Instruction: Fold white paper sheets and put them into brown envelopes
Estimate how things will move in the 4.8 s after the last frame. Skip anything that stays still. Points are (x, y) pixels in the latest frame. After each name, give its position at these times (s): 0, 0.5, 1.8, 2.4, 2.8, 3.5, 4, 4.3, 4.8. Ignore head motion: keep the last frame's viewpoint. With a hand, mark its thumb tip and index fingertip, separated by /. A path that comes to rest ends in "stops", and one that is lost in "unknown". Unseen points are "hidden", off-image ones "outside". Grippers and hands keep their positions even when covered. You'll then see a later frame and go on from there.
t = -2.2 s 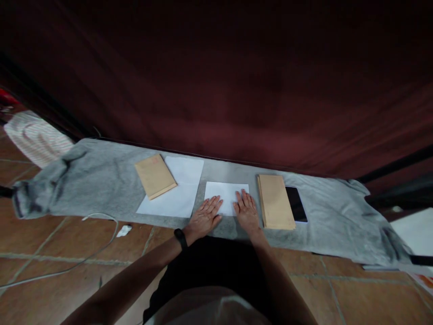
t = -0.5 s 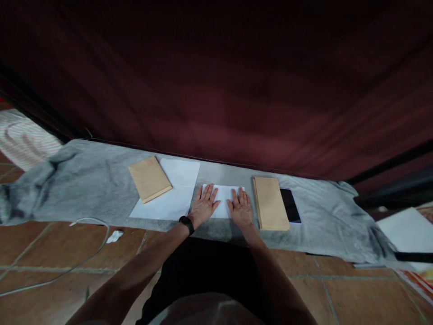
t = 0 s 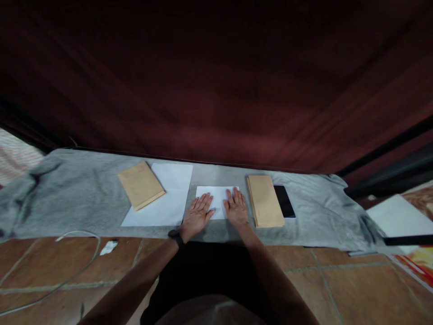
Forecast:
folded white paper sheet: (218, 202) (216, 203) (220, 211) (221, 214) (222, 215) (223, 210) (224, 209) (223, 216) (209, 197)
left hand: (212, 212)/(213, 198) (203, 198)/(200, 194) (213, 239)/(222, 235) (230, 217)/(233, 206) (211, 225)/(216, 212) (208, 224)/(208, 226) (211, 217)/(210, 219) (206, 225)/(213, 225) (206, 214)/(215, 206)
right hand: (225, 202)/(228, 191) (225, 202)/(228, 191) (240, 237)/(225, 220) (237, 246)/(226, 227) (234, 244)/(226, 228) (236, 229)/(231, 223) (235, 221)/(237, 221) (241, 231)/(233, 228) (243, 209)/(243, 199)

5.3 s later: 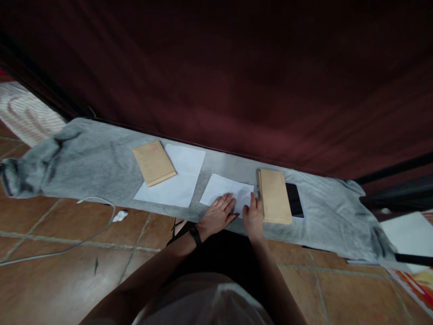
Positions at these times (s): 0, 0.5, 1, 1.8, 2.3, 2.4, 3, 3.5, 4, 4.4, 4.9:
left hand: (236, 217)/(237, 203) (232, 216)/(238, 201) (223, 214)/(224, 198) (235, 206)/(238, 194) (221, 194)/(222, 182) (221, 195)/(222, 183) (221, 195)/(222, 184) (221, 194)/(223, 182) (225, 195)/(226, 182) (238, 199)/(238, 186) (223, 191)/(222, 179)
right hand: (247, 205)/(251, 192) (229, 207)/(231, 193) (232, 211)/(238, 197) (236, 211)/(240, 198) (235, 210)/(241, 198) (235, 208)/(240, 196) (225, 195)/(228, 185) (232, 196)/(236, 186) (237, 199)/(243, 188) stops

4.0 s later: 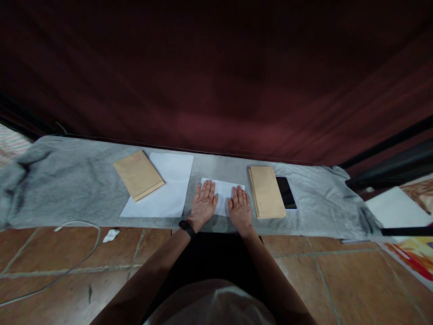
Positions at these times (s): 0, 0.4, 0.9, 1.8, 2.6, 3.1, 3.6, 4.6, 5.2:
left hand: (217, 198)/(217, 184) (231, 200)/(230, 187) (215, 194)/(212, 182) (209, 195)/(207, 182) (228, 211)/(228, 197) (211, 209)/(210, 194) (212, 208)/(210, 194) (221, 198)/(219, 186) (211, 197)/(208, 184)
right hand: (230, 200)/(235, 189) (232, 201)/(234, 189) (230, 200)/(234, 188) (220, 209)/(223, 196) (233, 213)/(236, 200) (230, 211)/(234, 198) (226, 215)/(230, 201) (232, 217)/(237, 203) (224, 205)/(226, 194)

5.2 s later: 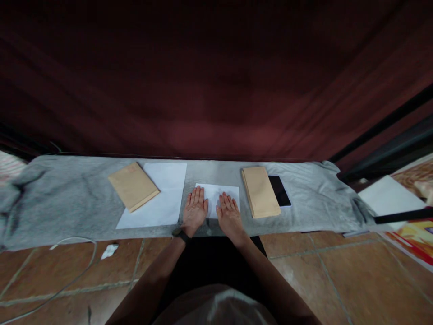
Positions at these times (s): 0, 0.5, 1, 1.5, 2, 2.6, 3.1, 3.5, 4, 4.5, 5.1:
left hand: (206, 201)/(203, 189) (207, 202)/(203, 189) (208, 203)/(205, 191) (207, 203)/(205, 191) (217, 213)/(217, 199) (198, 210)/(193, 199) (203, 200)/(204, 189) (210, 208)/(201, 193) (205, 210)/(205, 197) (216, 213)/(214, 199) (224, 206)/(224, 193)
right hand: (218, 208)/(220, 197) (220, 210)/(221, 198) (228, 213)/(229, 201) (235, 217)/(235, 204) (222, 221)/(221, 207) (230, 225)/(232, 209) (220, 215)/(216, 200) (231, 204)/(229, 204) (224, 218)/(221, 207) (227, 222)/(228, 208) (233, 223)/(235, 208)

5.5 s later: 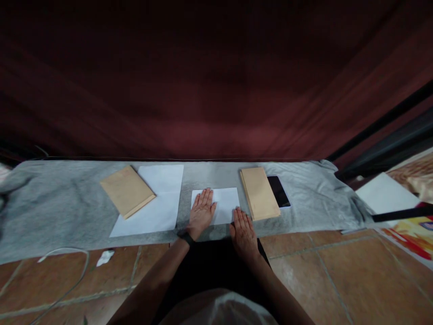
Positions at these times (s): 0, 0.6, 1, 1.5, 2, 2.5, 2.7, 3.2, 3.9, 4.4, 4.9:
left hand: (215, 205)/(213, 192) (209, 205)/(210, 193) (207, 205)/(206, 193) (213, 219)/(213, 205) (212, 234)/(213, 217) (211, 240)/(212, 220) (210, 239)/(212, 220) (209, 235)/(212, 220) (214, 233)/(214, 216) (214, 231)/(211, 213) (191, 215)/(193, 201)
right hand: (232, 226)/(234, 212) (215, 205)/(214, 195) (224, 207)/(226, 195) (227, 209)/(230, 196) (227, 210)/(230, 197) (230, 214)/(233, 201) (233, 218)/(235, 205) (238, 212)/(236, 203) (235, 214)/(239, 204) (236, 207)/(235, 205) (229, 226)/(218, 223)

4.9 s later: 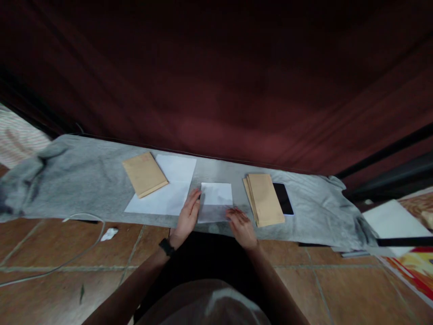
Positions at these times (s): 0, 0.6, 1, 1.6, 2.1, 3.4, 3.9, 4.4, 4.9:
folded white paper sheet: (216, 202) (218, 200) (218, 197) stops
left hand: (200, 203)/(203, 192) (204, 216)/(211, 208) (206, 206)/(206, 206) (206, 191)/(204, 192) (207, 190)/(204, 191) (215, 205)/(214, 192) (213, 205)/(215, 192) (220, 207)/(224, 197) (228, 197)/(232, 190)
right hand: (232, 221)/(223, 216) (231, 219)/(225, 216) (231, 208)/(232, 200) (231, 195)/(236, 187) (230, 194)/(234, 186) (227, 204)/(228, 192) (229, 207)/(230, 195) (224, 215)/(224, 202) (223, 214)/(224, 203)

